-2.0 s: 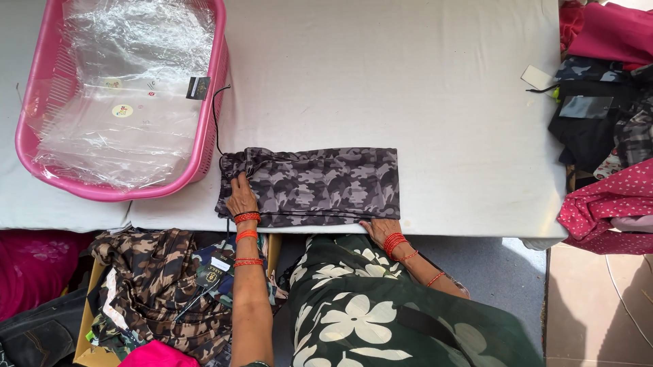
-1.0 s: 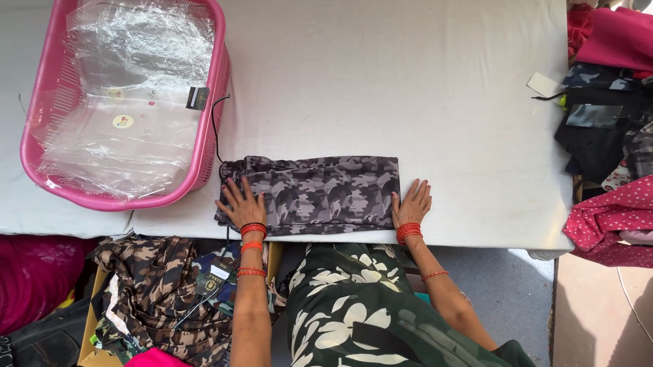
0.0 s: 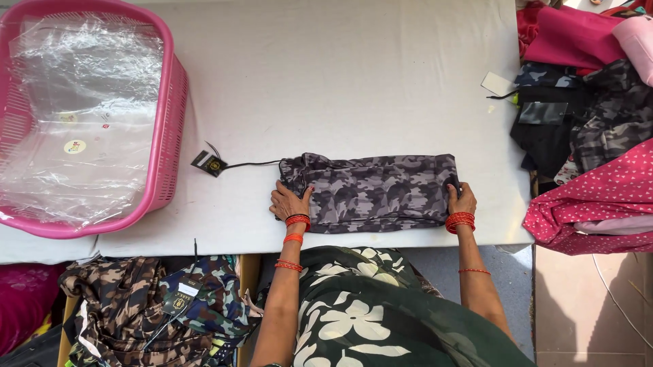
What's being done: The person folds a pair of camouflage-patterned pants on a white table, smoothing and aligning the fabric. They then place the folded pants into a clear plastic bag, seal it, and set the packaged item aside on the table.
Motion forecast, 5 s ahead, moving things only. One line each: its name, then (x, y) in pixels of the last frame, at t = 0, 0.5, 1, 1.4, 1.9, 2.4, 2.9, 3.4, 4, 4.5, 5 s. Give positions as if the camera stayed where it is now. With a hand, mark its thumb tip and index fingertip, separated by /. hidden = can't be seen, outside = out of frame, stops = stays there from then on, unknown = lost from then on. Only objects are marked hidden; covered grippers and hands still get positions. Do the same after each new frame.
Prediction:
grey camouflage pants: (367, 194) (359, 199) (362, 198) (367, 198) (330, 193) (325, 195) (323, 193) (322, 191) (319, 194) (324, 195) (330, 195)
left hand: (312, 189)/(277, 183) (354, 199)/(347, 173) (343, 184)/(323, 167) (377, 190)/(372, 172) (343, 203)/(349, 192) (277, 243)/(287, 244) (296, 166)/(287, 175) (285, 171)/(272, 158) (294, 208)/(281, 187) (313, 203)/(308, 180) (319, 174)/(308, 149)
right hand: (450, 184)/(455, 188) (385, 200)/(392, 175) (446, 193)/(457, 184) (445, 192)/(447, 188) (334, 194)/(338, 172) (303, 205)/(301, 186) (341, 236)/(335, 213) (340, 236)/(332, 214) (337, 190)/(343, 164) (377, 248)/(363, 233) (502, 366)/(510, 362)

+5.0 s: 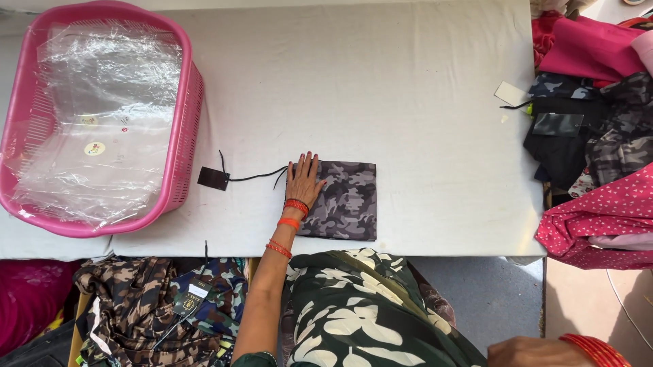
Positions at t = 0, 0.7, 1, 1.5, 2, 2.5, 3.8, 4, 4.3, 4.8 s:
grey camouflage pants: (334, 200) (338, 197) (335, 197) (330, 198) (356, 162) (355, 156) (358, 163) (357, 159) (357, 159) (353, 155)
clear plastic bag with round sticker: (100, 163) (100, 163) (100, 163) (100, 163) (100, 163) (100, 163) (97, 173) (106, 52) (290, 155) outside
left hand: (323, 179)/(314, 154) (326, 186)/(310, 169) (322, 185)/(309, 165) (315, 192)/(303, 171) (334, 177)/(324, 167) (337, 181)/(316, 171) (133, 146)/(131, 149) (150, 127)/(146, 106) (271, 163)/(298, 155) (123, 133)/(99, 101)

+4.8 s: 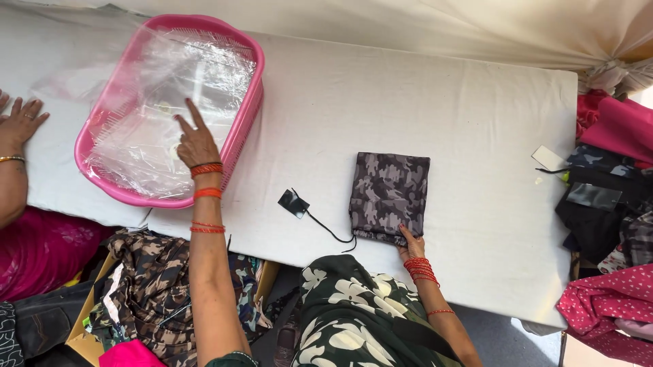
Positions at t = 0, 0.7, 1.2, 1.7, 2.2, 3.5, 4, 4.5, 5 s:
grey camouflage pants: (390, 198) (386, 200) (386, 204) (386, 201) (389, 201) (444, 225) (444, 225) (444, 225) (434, 228)
clear plastic bag with round sticker: (122, 73) (157, 157) stops
plain clear plastic bag: hidden hidden (184, 68) (162, 57) (288, 130) (362, 167) (380, 153) (369, 166) (385, 178)
left hand: (204, 131)/(196, 102) (227, 138)/(210, 115) (200, 118)/(206, 120) (205, 103)/(214, 108) (319, 168)/(321, 167) (337, 227)/(317, 208) (378, 224)/(368, 190) (373, 237)/(372, 204) (396, 262)/(394, 251)
right hand: (401, 227)/(408, 227) (399, 228)/(407, 230) (401, 232)/(407, 234) (401, 227)/(408, 230) (406, 229)/(413, 230) (374, 187)/(370, 181) (385, 209)/(381, 209) (391, 213)/(394, 208) (451, 258)/(463, 265)

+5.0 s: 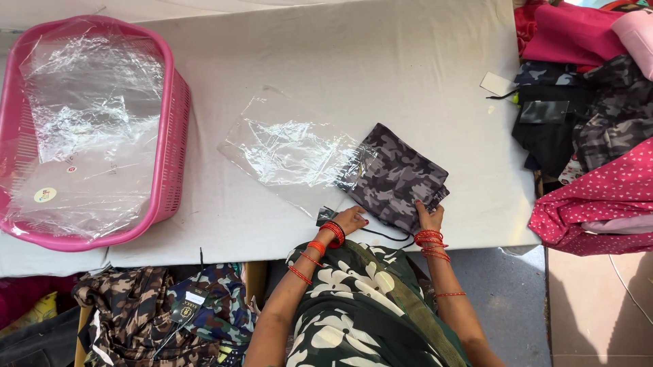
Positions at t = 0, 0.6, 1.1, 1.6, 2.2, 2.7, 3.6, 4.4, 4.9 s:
grey camouflage pants: (394, 177) (408, 175) (456, 149) (371, 177) (370, 176) (367, 168) (384, 180) (366, 191) (368, 208)
plain clear plastic bag: (294, 153) (294, 153) (294, 153) (294, 153) (294, 153) (294, 153) (285, 158) (280, 167) (289, 182)
left hand: (366, 221)/(362, 210) (372, 216)/(371, 212) (370, 213)/(372, 208) (329, 196)/(352, 203) (359, 204)/(338, 198) (379, 210)/(368, 193) (320, 200)/(318, 196) (327, 190)/(329, 184) (336, 213)/(333, 199)
right hand: (417, 201)/(431, 203) (430, 194)/(427, 192) (459, 155)/(458, 149) (395, 203)/(374, 187) (401, 182)/(417, 177) (377, 193)/(397, 173) (407, 209)/(399, 184) (400, 217)/(381, 208) (396, 228)/(372, 230)

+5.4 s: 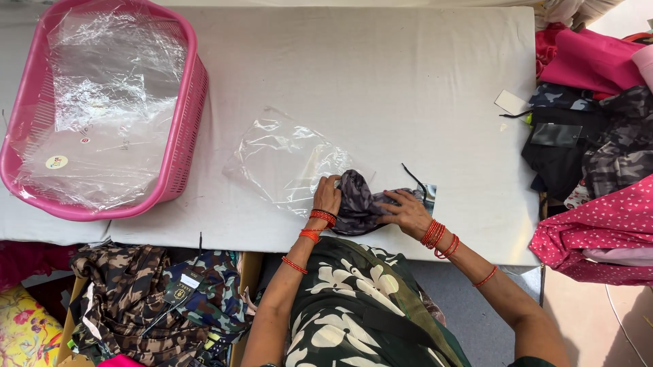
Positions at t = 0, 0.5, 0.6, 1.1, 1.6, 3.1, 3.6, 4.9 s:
grey camouflage pants: (365, 206) (345, 197) (345, 187) (316, 169) (347, 182) (312, 171) (317, 163) (317, 163)
plain clear plastic bag: (296, 165) (301, 142) (301, 141) (302, 150) (341, 177) (320, 178) (329, 176) (337, 175)
left hand: (335, 191)/(336, 180) (339, 192)/(344, 175) (337, 193)/(343, 175) (341, 190)/(348, 175) (380, 217)/(393, 202) (367, 226)/(380, 212) (341, 234)/(347, 210) (378, 225)/(376, 214)
right hand: (392, 220)/(379, 224) (382, 217)/(360, 206) (379, 212)/(364, 193) (350, 202)/(342, 189) (381, 216)/(374, 205) (333, 205)/(328, 179) (402, 209)/(401, 197) (402, 222)/(399, 219)

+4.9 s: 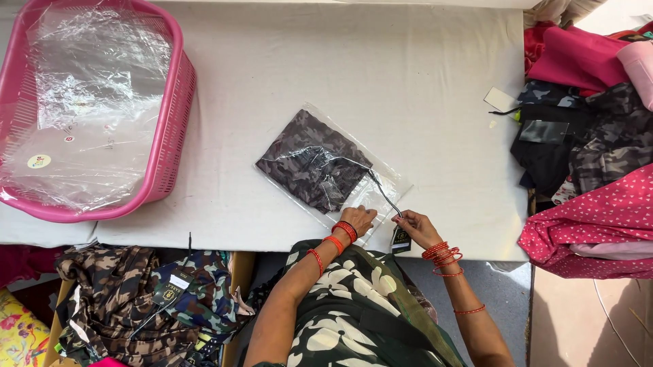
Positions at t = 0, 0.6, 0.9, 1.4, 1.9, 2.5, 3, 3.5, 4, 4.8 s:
grey camouflage pants: (313, 162) (313, 162) (306, 162) (305, 161) (333, 196) (320, 185) (313, 175) stops
plain clear plastic bag: (332, 175) (328, 173) (321, 173) (319, 173) (348, 219) (338, 169) (325, 172) (320, 181) (326, 180) (324, 177)
left hand: (373, 224)/(371, 214) (359, 223)/(363, 218) (322, 218)/(310, 209) (325, 211)/(321, 215) (289, 219)/(286, 224) (327, 140)/(326, 131) (321, 227)/(326, 194) (387, 198)/(371, 174) (372, 183)/(372, 180) (380, 199)/(383, 179)
right hand: (398, 222)/(394, 219) (374, 200)/(378, 183) (379, 192)/(387, 185) (380, 171)/(396, 151) (421, 188)/(413, 187) (417, 164)/(408, 167) (395, 162)/(387, 159) (371, 183)/(381, 177) (373, 170)/(400, 158) (397, 159)/(410, 158)

